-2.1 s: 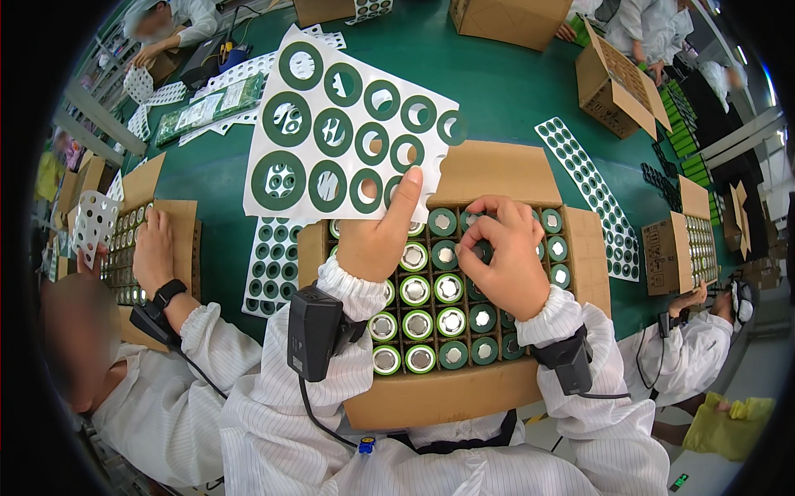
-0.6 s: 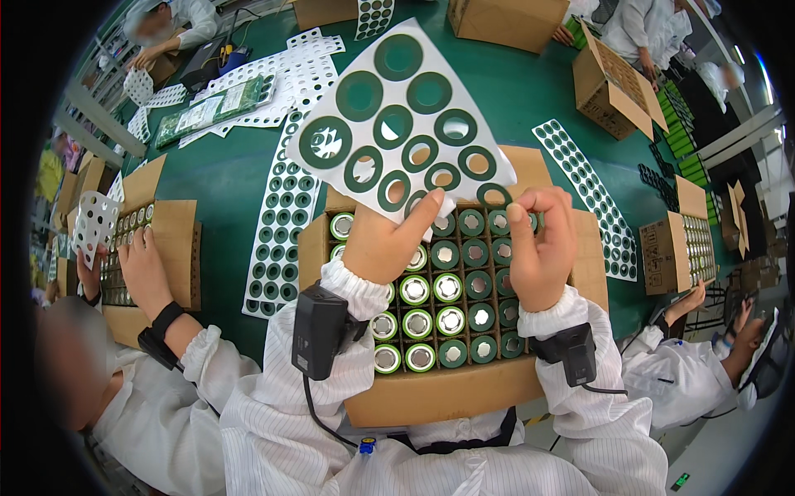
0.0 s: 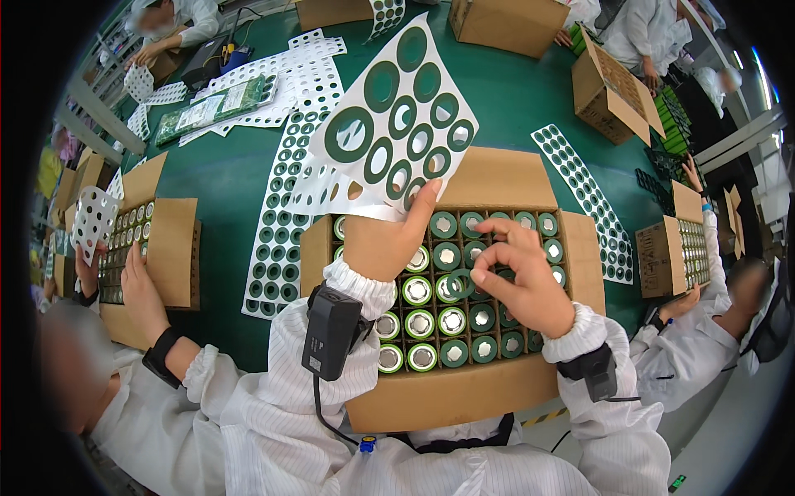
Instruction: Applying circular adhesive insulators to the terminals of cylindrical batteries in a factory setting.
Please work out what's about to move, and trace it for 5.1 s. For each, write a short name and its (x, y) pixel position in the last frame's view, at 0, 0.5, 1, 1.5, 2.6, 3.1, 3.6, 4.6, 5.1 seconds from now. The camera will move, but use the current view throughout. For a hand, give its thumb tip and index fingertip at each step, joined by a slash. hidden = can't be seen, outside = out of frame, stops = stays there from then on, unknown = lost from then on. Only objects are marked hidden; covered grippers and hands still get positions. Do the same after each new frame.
white sheet of green ring stickers: (395, 130) (397, 132) (401, 130) (396, 130) (395, 129) (396, 131) (399, 131) (395, 180) (405, 192)
left hand: (435, 190)/(427, 174) (445, 191)/(435, 179) (444, 191)/(436, 176) (443, 191)/(435, 178) (439, 192)/(430, 177) (440, 176)/(431, 161) (444, 194)/(435, 180) (439, 209)/(438, 190) (437, 217)/(431, 197)
right hand: (479, 277)/(484, 273) (471, 287)/(477, 284) (470, 286)/(478, 283) (470, 286)/(476, 283) (470, 286)/(478, 285) (473, 286)/(480, 285) (473, 287)/(478, 284) (464, 163)/(455, 163) (470, 161)/(455, 169)

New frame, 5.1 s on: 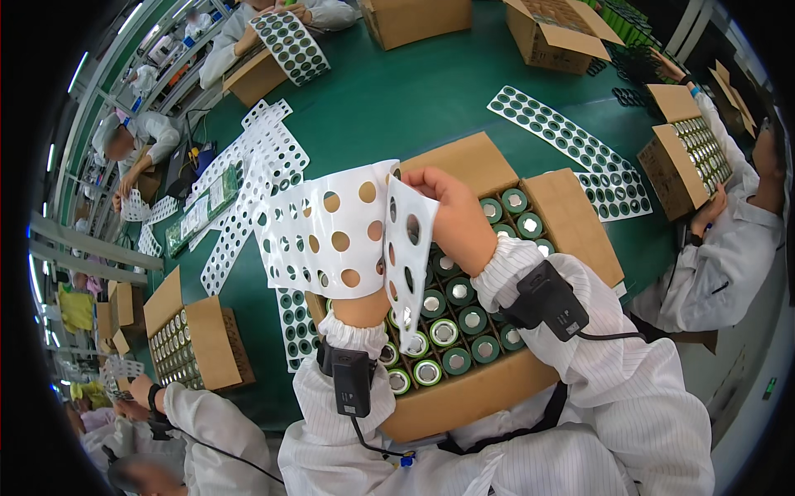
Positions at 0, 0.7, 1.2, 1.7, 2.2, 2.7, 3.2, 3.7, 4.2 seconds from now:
white sheet of green ring stickers: (360, 233) (380, 210) (440, 191) (408, 218) (386, 233) (397, 252) (389, 193) (355, 164) (347, 164)
left hand: (401, 241)/(390, 224) (311, 263)/(349, 217) (373, 251)/(403, 222) (388, 237)/(374, 220) (350, 229)/(350, 217) (336, 221)/(353, 222) (301, 223)/(322, 189) (345, 224)/(353, 232) (338, 221)/(344, 229)
right hand: (397, 183)/(397, 192) (432, 161)/(417, 173) (469, 183)/(442, 181) (426, 174)/(402, 171) (404, 221)/(393, 205) (411, 240)/(390, 227) (408, 196)/(404, 194) (394, 195)/(393, 201) (385, 198)/(381, 192)

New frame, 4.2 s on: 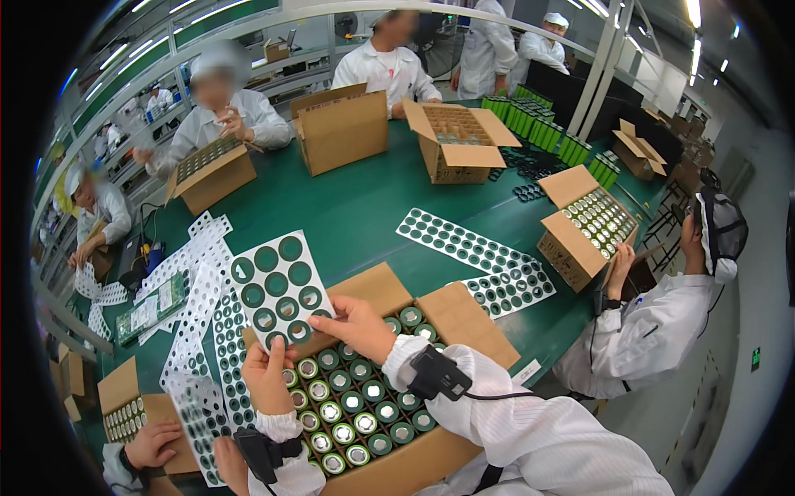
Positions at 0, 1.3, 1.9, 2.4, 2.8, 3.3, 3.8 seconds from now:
white sheet of green ring stickers: (282, 291) (372, 229) (285, 315) (289, 314) (297, 326) (293, 325) (327, 286)
left hand: (277, 338)/(282, 344) (291, 346)/(254, 327) (324, 355)/(312, 330) (329, 337)/(308, 308) (323, 342)/(320, 326) (318, 348)/(301, 329) (316, 336)/(280, 307)
right hand: (312, 320)/(309, 315) (394, 257)/(410, 241) (335, 323)/(312, 319) (354, 325)/(324, 328) (351, 318)/(332, 307) (351, 312)/(346, 306) (365, 286)/(352, 275)

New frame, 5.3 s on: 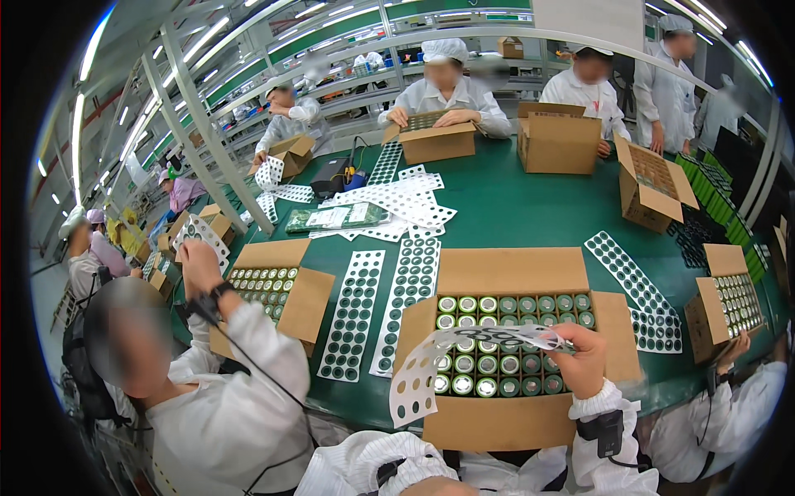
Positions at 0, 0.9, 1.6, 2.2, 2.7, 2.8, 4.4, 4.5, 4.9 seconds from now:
white sheet of green ring stickers: (484, 341) (433, 345) (435, 338) (440, 355) (421, 342) (418, 337) (406, 349) stops
green insulator ring: hidden (527, 364) (490, 362) (480, 370) hidden hidden (505, 369) stops
left hand: (250, 442)/(237, 418) (507, 410)/(501, 363) (466, 358)/(469, 355) (460, 373)/(460, 362) (447, 360)/(440, 342) (444, 357)/(434, 339) (429, 370)/(416, 355) stops
right hand: (541, 351)/(538, 338) (500, 359)/(501, 347) (497, 350)/(502, 351) (494, 368)/(498, 362) (489, 381)/(493, 375) (492, 372)/(496, 364) (521, 375)/(526, 373) stops

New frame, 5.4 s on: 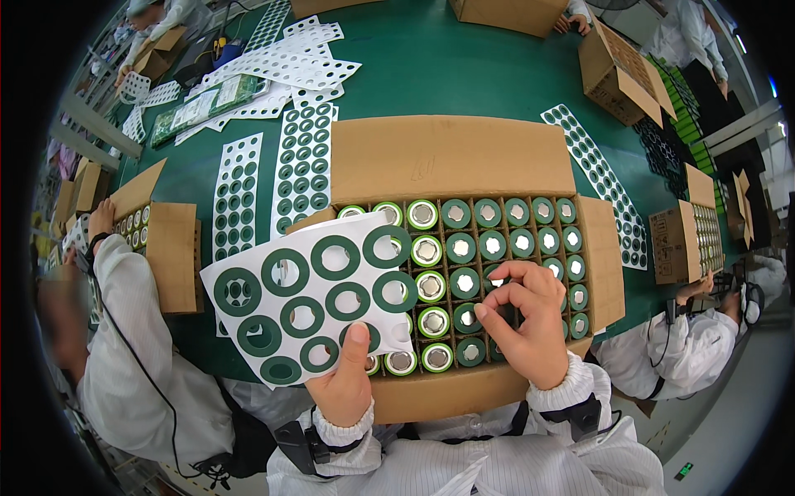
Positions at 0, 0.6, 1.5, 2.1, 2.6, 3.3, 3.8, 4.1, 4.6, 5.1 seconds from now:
white sheet of green ring stickers: (307, 299) (306, 298) (304, 299) (303, 298) (306, 298) (303, 301) (281, 268) hidden hidden hidden
left hand: (352, 331)/(328, 304) (350, 331)/(328, 305) (349, 332)/(328, 305) (346, 329)/(326, 304) (350, 330)/(329, 304) (350, 329)/(326, 304) (303, 309)/(299, 290) (303, 299)/(301, 284) unknown
right hand: (485, 313)/(493, 311) (485, 313)/(493, 313) (485, 315)/(492, 314) (483, 314)/(490, 312) (485, 319)/(488, 319) (459, 369)/(465, 314) (452, 378)/(456, 310) (442, 376)/(455, 314) (441, 371)/(453, 316) (471, 365)/(489, 357)

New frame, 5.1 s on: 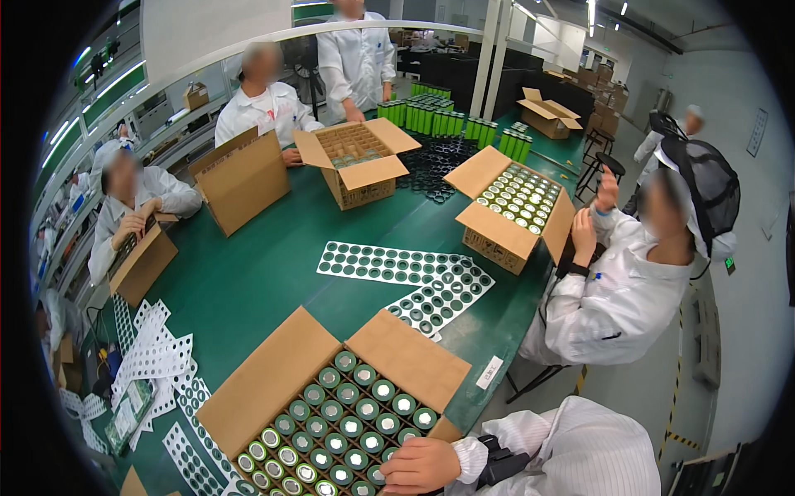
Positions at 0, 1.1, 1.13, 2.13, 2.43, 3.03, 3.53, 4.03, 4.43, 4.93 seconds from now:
right hand: (387, 492)/(394, 480) (397, 492)/(389, 470) (394, 490)/(390, 470) (303, 483)/(301, 478) (305, 479)/(305, 472) (311, 484)/(310, 481) outside outside outside outside

